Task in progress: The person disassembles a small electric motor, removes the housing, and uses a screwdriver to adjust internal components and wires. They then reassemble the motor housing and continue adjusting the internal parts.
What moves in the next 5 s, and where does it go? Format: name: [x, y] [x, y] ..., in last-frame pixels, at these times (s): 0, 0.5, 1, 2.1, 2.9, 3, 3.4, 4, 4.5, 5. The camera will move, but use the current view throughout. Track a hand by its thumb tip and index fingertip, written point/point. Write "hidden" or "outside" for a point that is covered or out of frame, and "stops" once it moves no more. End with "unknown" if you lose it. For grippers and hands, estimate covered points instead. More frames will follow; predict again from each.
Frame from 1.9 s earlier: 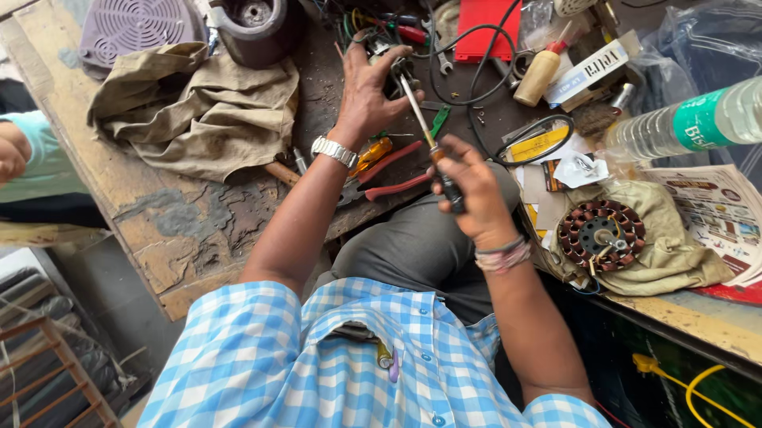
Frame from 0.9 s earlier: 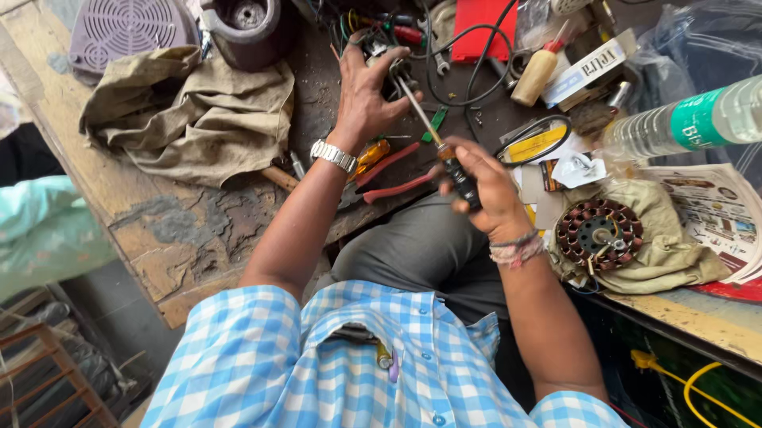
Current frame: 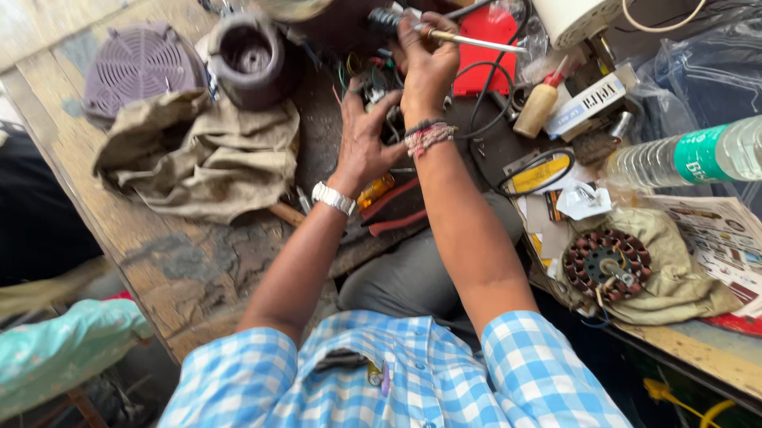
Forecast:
long screwdriver with black and amber handle: [438, 34] [502, 77] [521, 139] [536, 169] [481, 187] [466, 193] [444, 189] [443, 187] [446, 183] [441, 187]
small electric motor with wires: [381, 102] [386, 111] [371, 156] [424, 120] [385, 116] stops
left hand: [416, 145]/[402, 94] [418, 142]/[403, 95] [412, 167]/[376, 128] [446, 158]/[458, 140] [425, 146]/[413, 104] [419, 137]/[403, 97] stops
right hand: [423, 25]/[439, 21] [478, 67]/[498, 59] [508, 140]/[510, 126] [516, 179]/[535, 152] [479, 212]/[492, 189] [466, 219]/[477, 200] [448, 210]/[458, 193] [459, 201]/[452, 194] [463, 191]/[464, 178] [449, 201]/[452, 192]

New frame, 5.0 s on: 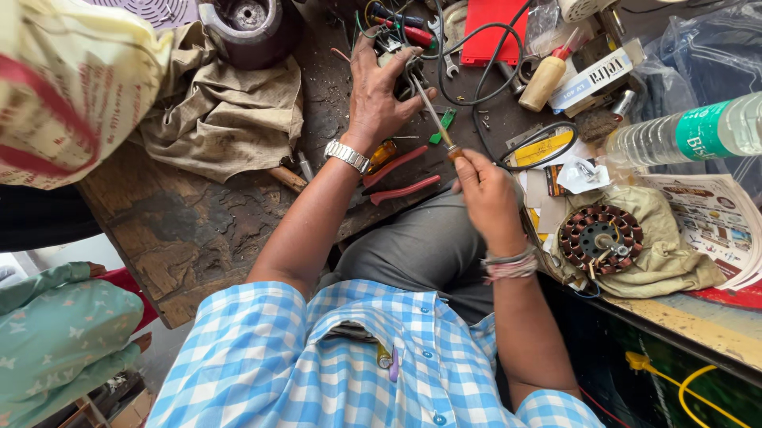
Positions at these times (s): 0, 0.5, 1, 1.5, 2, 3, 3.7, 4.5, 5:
long screwdriver with black and amber handle: [450, 144] [451, 145] [465, 139] [467, 138] [485, 139] [495, 146] [492, 149] [475, 148] [470, 150]
small electric motor with wires: [398, 62] [402, 64] [403, 62] [401, 59] [394, 64] [410, 81] stops
red-handled pliers: [387, 181] [387, 181] [387, 181] [387, 181] [387, 181] [387, 181] [465, 178] [481, 141] [481, 141]
orange-handled screwdriver: [380, 156] [380, 156] [380, 156] [380, 156] [380, 156] [380, 156] [446, 123] stops
small green screwdriver: [379, 138] [379, 138] [379, 138] [379, 138] [379, 138] [379, 138] [399, 130] [416, 121] [416, 121]
grey metal rod tool: [305, 165] [305, 165] [305, 165] [305, 165] [305, 165] [305, 165] [305, 165] [361, 172] [400, 135]
crumpled khaki cloth: [229, 113] [229, 113] [229, 113] [229, 113] [229, 113] [229, 113] [229, 113] [229, 113] [277, 104]
left hand: [433, 95]/[419, 50] [432, 94]/[419, 49] [432, 92]/[419, 47] [431, 92]/[419, 48] [436, 92]/[420, 43] [393, 216]/[384, 167] [421, 179]/[436, 149] [356, 199]/[343, 185] [354, 135]/[350, 92]
right hand: [458, 158]/[461, 150] [460, 164]/[475, 134] [463, 157]/[466, 139] [463, 152]/[472, 133] [475, 157]/[495, 145] [484, 165]/[504, 153] [481, 167]/[501, 155] [467, 168]/[489, 158] [463, 166]/[486, 157]

